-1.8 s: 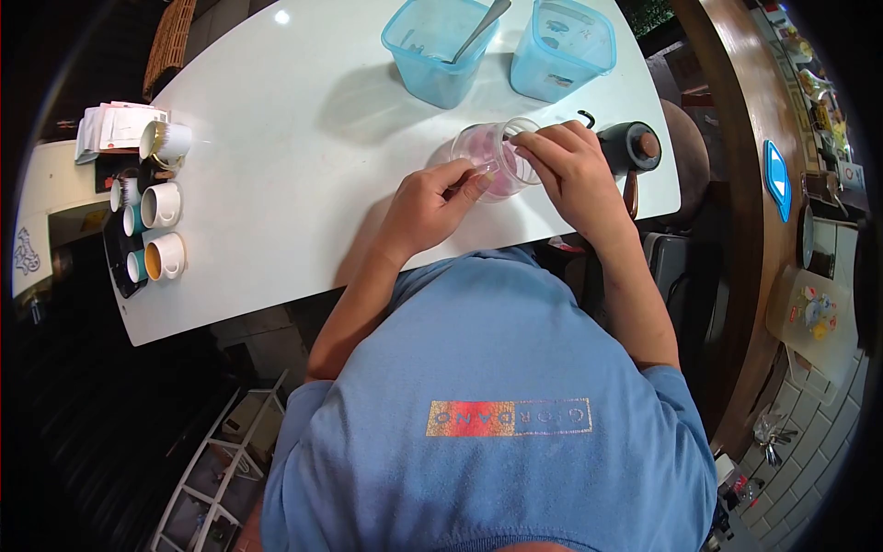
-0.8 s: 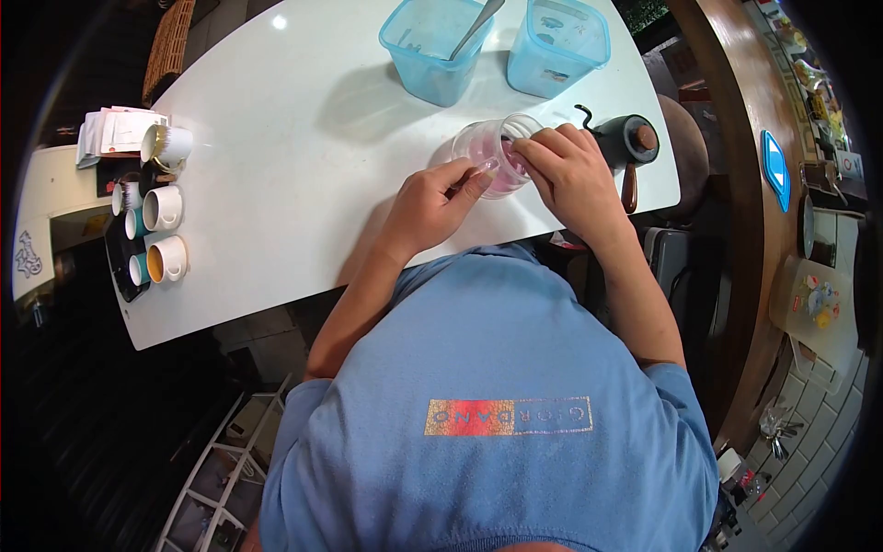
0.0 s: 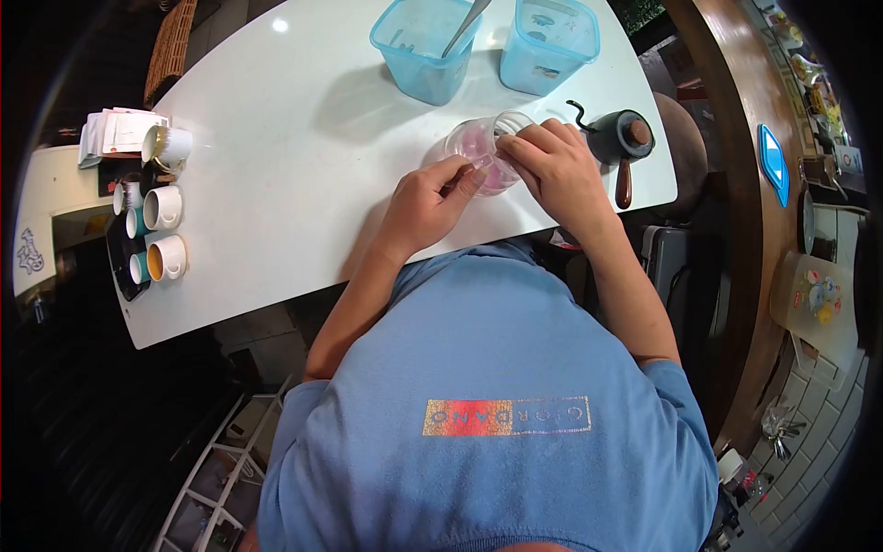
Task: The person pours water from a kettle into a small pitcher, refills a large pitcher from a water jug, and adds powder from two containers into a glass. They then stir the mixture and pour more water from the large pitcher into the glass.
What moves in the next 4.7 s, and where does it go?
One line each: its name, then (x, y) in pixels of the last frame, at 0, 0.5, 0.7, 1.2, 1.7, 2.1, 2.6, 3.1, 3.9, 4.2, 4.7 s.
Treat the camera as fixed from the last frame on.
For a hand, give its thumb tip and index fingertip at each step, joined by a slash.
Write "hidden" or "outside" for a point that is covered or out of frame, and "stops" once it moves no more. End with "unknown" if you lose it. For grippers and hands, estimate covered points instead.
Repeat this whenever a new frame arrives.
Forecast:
long metal stirring spoon: (504, 144) (522, 155) (508, 139) (526, 159) (509, 147) (521, 151) (521, 150) (507, 136) (515, 149) (526, 154) (526, 158)
right hand: (513, 151)/(512, 142) (534, 135)/(535, 134) (519, 145)/(519, 137) (537, 140)/(539, 142) (518, 146)/(522, 140) (530, 136)/(533, 135) (525, 137)/(529, 134) (522, 139)/(520, 127) (520, 146)/(524, 140) (538, 133)/(541, 140) (529, 136)/(538, 138)

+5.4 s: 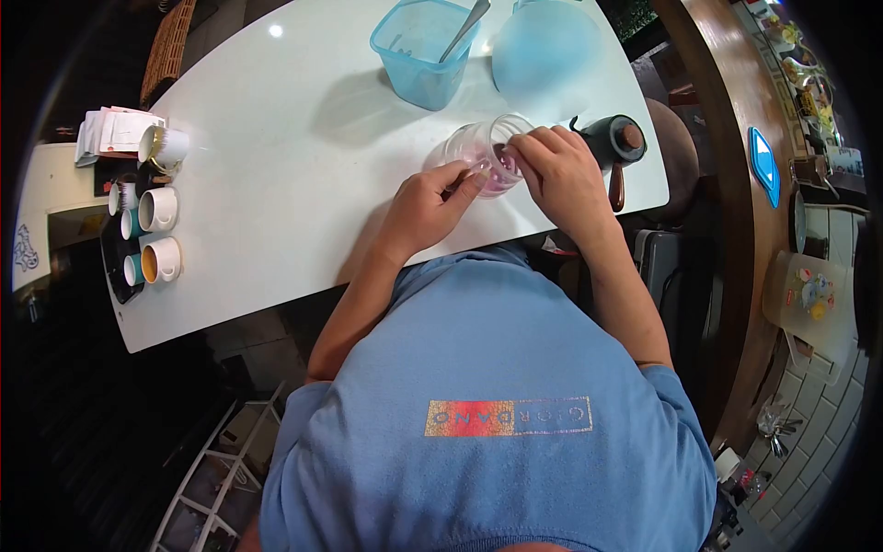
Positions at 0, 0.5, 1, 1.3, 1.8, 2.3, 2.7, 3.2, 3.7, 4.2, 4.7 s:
small clear glass pitcher: (490, 155) (491, 154) (493, 154) (492, 152) (495, 151) (498, 154) (497, 154) (500, 156) (553, 151) (695, 238) (752, 285)
long metal stirring spoon: (508, 149) (517, 145) (526, 163) (512, 139) (540, 150) (582, 151) (663, 188) (637, 183) (634, 184) (670, 182) (670, 182)
left hand: (480, 175)/(468, 186) (483, 177)/(467, 188) (484, 176)/(470, 187) (484, 175)/(466, 189) (478, 172)/(458, 190) (482, 169)/(446, 191) (478, 164)/(443, 190) (476, 166)/(444, 192) (520, 159)/(483, 184) (683, 236)/(659, 246) (744, 273)/(724, 287)
right hand: (512, 156)/(515, 145) (530, 138)/(529, 131) (537, 143)/(540, 144) (521, 149)/(519, 140) (573, 152)/(571, 149) (643, 205)/(628, 190) (683, 221)/(675, 208) (655, 200)/(653, 197) (656, 214)/(665, 222) (719, 257)/(707, 223) (801, 359)/(802, 385)

